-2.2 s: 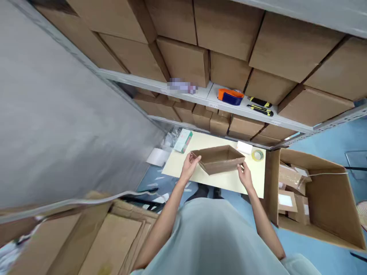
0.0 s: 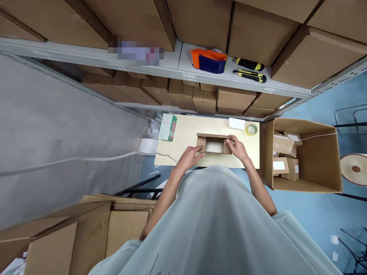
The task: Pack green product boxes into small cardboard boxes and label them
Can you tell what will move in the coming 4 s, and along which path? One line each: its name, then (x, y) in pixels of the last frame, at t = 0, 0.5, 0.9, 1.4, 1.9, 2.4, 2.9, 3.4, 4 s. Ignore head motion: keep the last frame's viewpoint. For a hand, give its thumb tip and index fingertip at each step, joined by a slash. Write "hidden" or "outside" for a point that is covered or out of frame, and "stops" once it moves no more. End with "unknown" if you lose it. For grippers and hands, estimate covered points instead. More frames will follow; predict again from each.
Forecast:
small brown cardboard box: (214, 144) (214, 142) (214, 142) (214, 137) (210, 146) (212, 143) (214, 140) (218, 143) (209, 141)
left hand: (204, 153)/(203, 146) (199, 144)/(201, 139) (200, 141)/(200, 139) (200, 137)/(200, 135) (195, 145)/(193, 143) (198, 141)/(197, 138) (202, 137)/(201, 135) (207, 145)/(207, 141) (197, 141)/(197, 139)
right hand: (227, 140)/(227, 136) (229, 146)/(229, 142) (228, 143)/(228, 141) (228, 140)/(228, 137) (224, 149)/(224, 145) (227, 144)/(226, 140) (230, 139)/(228, 136) (234, 148)/(233, 144) (224, 144)/(224, 139)

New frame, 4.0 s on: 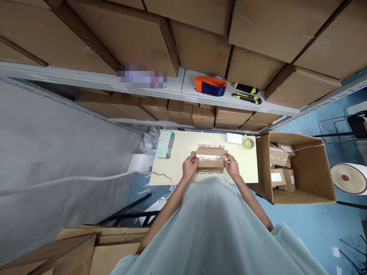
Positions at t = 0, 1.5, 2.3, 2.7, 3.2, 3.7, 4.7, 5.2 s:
orange and blue tape dispenser: (210, 86) (217, 112) (223, 161) (221, 168) (220, 170) (217, 172) (221, 163) (222, 159)
left hand: (197, 158)/(197, 156) (200, 114)/(196, 105) (202, 166)/(203, 161) (201, 175)/(207, 171) (203, 177)/(206, 176) (201, 171)/(200, 172) (185, 159)/(184, 161) (191, 157)/(189, 159)
right hand: (225, 160)/(224, 155) (215, 120)/(219, 115) (222, 172)/(225, 164) (222, 178)/(225, 170) (220, 181)/(224, 173) (217, 182)/(221, 176) (217, 164)/(230, 166) (216, 161)/(229, 161)

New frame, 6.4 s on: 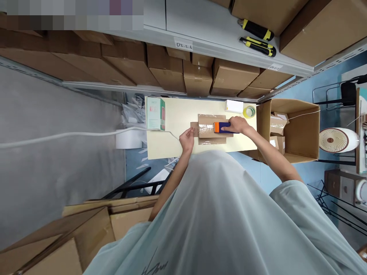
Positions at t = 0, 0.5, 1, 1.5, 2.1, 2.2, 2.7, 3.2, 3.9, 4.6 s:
orange and blue tape dispenser: (225, 128) (228, 129) (228, 130) (248, 131) (248, 130) (246, 131) (240, 132) (241, 132) (241, 116) (209, 19)
left hand: (195, 129)/(194, 128) (216, 139)/(204, 116) (211, 138)/(215, 117) (205, 141)/(207, 121) (207, 142)/(205, 120) (207, 142)/(205, 120) (228, 145)/(225, 123) (231, 141)/(228, 123) (234, 114)/(229, 98) (200, 26)/(196, 7)
right hand: (221, 129)/(231, 127) (224, 130)/(231, 127) (224, 131)/(230, 128) (243, 132)/(251, 133) (244, 133)/(250, 131) (243, 133)/(248, 130) (236, 134)/(239, 130) (234, 136)/(233, 133) (240, 120)/(247, 119) (204, 23)/(214, 18)

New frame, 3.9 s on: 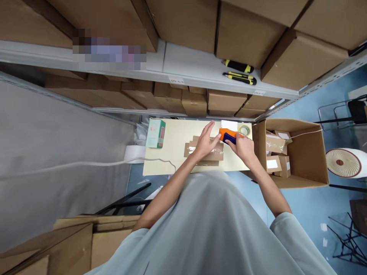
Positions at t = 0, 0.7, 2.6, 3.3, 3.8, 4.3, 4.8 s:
small brown cardboard box: (206, 151) (206, 151) (203, 152) (206, 153) (208, 152) (205, 142) (206, 141)
orange and blue tape dispenser: (229, 137) (194, 62) (198, 64) stops
left hand: (219, 135)/(216, 121) (186, 68)/(184, 56) (196, 153)/(195, 144) (209, 162)/(210, 150) (192, 148)/(187, 142) (184, 150)/(184, 145) (191, 156)/(191, 151)
right hand: (227, 140)/(235, 139) (190, 66)/(200, 60) (203, 160)/(205, 148) (220, 154)/(232, 149) (224, 150)/(223, 148) (222, 150)/(222, 146) (222, 154)/(220, 150)

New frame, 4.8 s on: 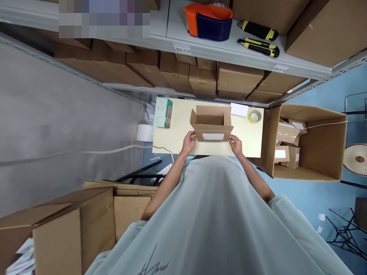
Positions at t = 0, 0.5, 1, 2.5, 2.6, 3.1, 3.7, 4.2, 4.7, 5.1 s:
small brown cardboard box: (212, 125) (210, 138) (211, 134) (209, 133) (206, 132) (178, 156) (126, 230) (127, 229) (124, 238) (125, 235)
left hand: (196, 138)/(197, 133) (196, 135)/(188, 125) (187, 138)/(183, 127) (198, 147)/(187, 131) (196, 147)/(185, 133) (176, 182)/(149, 181) (132, 252)/outside (126, 256)/outside (114, 263)/outside (111, 258)/outside
right hand: (228, 138)/(226, 135) (222, 137)/(233, 128) (234, 136)/(235, 129) (213, 144)/(220, 135) (212, 145)/(218, 135) (191, 163)/(187, 147) (131, 236)/(117, 223) (113, 248)/(109, 231) outside outside

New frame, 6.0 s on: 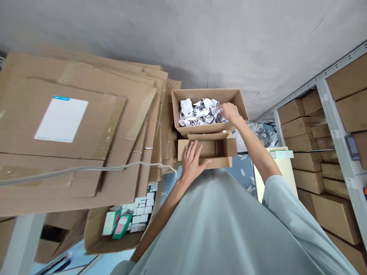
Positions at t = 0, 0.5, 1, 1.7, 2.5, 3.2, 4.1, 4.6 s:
small brown cardboard box: (208, 151) (208, 151) (208, 153) (208, 153) (208, 153) (208, 153) (209, 152) (243, 170)
crumpled white paper wad: (221, 112) (230, 118) (214, 149) (207, 152) (206, 146) stops
crumpled white paper wad: hidden hidden hidden hidden (212, 107) (226, 117) (218, 149) (218, 149)
left hand: (210, 159)/(203, 144) (212, 153)/(205, 137) (208, 156)/(209, 149) (202, 154)/(206, 148) (203, 135)/(205, 131) (198, 140)/(201, 137) unknown
right hand: (221, 114)/(219, 110) (237, 119)/(232, 111) (214, 152)/(213, 149) (216, 148)/(214, 146) (206, 105)/(208, 101) (224, 117)/(225, 111) (228, 156)/(227, 148) (260, 186)/(262, 177)

